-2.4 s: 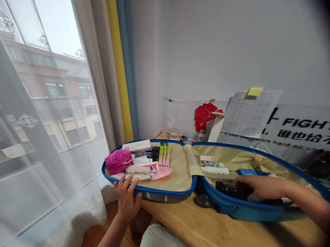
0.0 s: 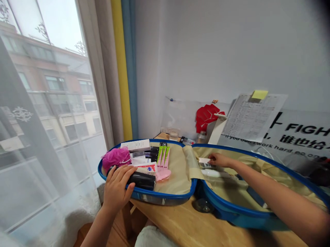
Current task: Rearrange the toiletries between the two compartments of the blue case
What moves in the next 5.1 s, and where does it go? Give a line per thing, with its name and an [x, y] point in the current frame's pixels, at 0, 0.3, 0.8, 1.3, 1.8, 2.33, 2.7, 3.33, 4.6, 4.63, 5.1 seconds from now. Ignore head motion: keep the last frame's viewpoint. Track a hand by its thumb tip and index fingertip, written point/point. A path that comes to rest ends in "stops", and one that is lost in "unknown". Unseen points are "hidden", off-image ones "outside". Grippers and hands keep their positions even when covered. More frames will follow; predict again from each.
small white and orange box: [205, 161] [207, 155] [171, 159] [161, 162] [158, 163] stops
clear bottle with barcode label: [207, 166] [207, 166] hidden hidden hidden [209, 165] [211, 160] [215, 149] [138, 154] stops
right hand: [206, 160]/[206, 160] [209, 152]/[210, 153] [173, 153]/[173, 153] [159, 154]/[160, 152] [172, 144]/[173, 142] [208, 168]/[208, 165] unknown

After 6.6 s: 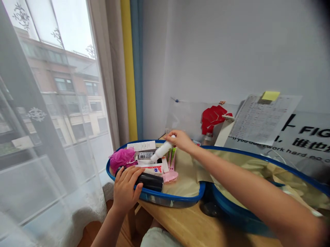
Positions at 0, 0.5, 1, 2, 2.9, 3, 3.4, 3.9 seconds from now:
white spray bottle: [162, 150] [146, 159] [142, 163] [148, 161] stops
thin clear tube: [237, 179] [237, 179] [237, 179] [237, 179] [209, 165] [206, 164] [195, 158] [175, 161]
right hand: [164, 137]/[167, 138] [147, 151]/[150, 148] [145, 160]/[146, 156] [228, 164]/[229, 165] [223, 174]/[224, 172] unknown

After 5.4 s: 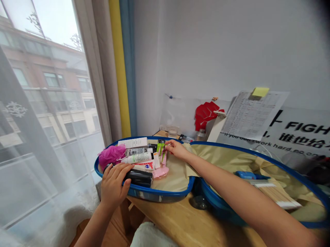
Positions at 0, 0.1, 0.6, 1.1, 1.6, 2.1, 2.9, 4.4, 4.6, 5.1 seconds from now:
small blue bottle: [246, 175] [246, 175] [246, 175] [246, 175] [246, 175] [246, 175] [246, 175] hidden [206, 143] [149, 157]
right hand: [163, 147]/[163, 146] [162, 149]/[162, 147] [159, 157]/[160, 155] [162, 145]/[162, 144] [162, 146]/[163, 147] [162, 153]/[163, 154] [162, 146]/[164, 147] unknown

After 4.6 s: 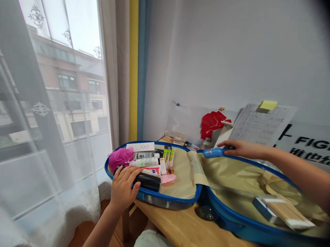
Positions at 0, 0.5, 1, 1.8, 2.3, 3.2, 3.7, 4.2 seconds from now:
small blue bottle: [214, 152] [160, 162] [155, 170] [155, 172] [150, 169] [144, 169] stops
right hand: [221, 151]/[218, 148] [154, 163]/[154, 158] [140, 170]/[139, 165] [160, 173]/[161, 168] [155, 171]/[158, 167] [192, 145]/[193, 146] [261, 182]/[265, 185] unknown

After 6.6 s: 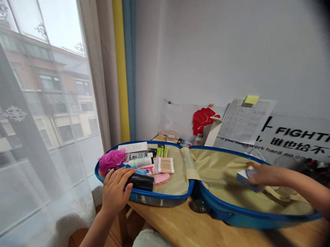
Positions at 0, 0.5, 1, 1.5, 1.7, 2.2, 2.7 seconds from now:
white and navy box: [250, 178] [169, 158] [158, 165] stops
left hand: [131, 182]/[135, 170] [131, 181]/[135, 170] [131, 181]/[136, 169] [131, 181]/[135, 167] [132, 182]/[135, 167] [180, 199]/[181, 193] [168, 189]/[170, 187]
right hand: [241, 168]/[244, 164] [173, 169]/[166, 144] [156, 172]/[153, 154] [160, 173]/[156, 151] [181, 171]/[176, 149] [260, 203]/[250, 193] [260, 228]/[262, 226]

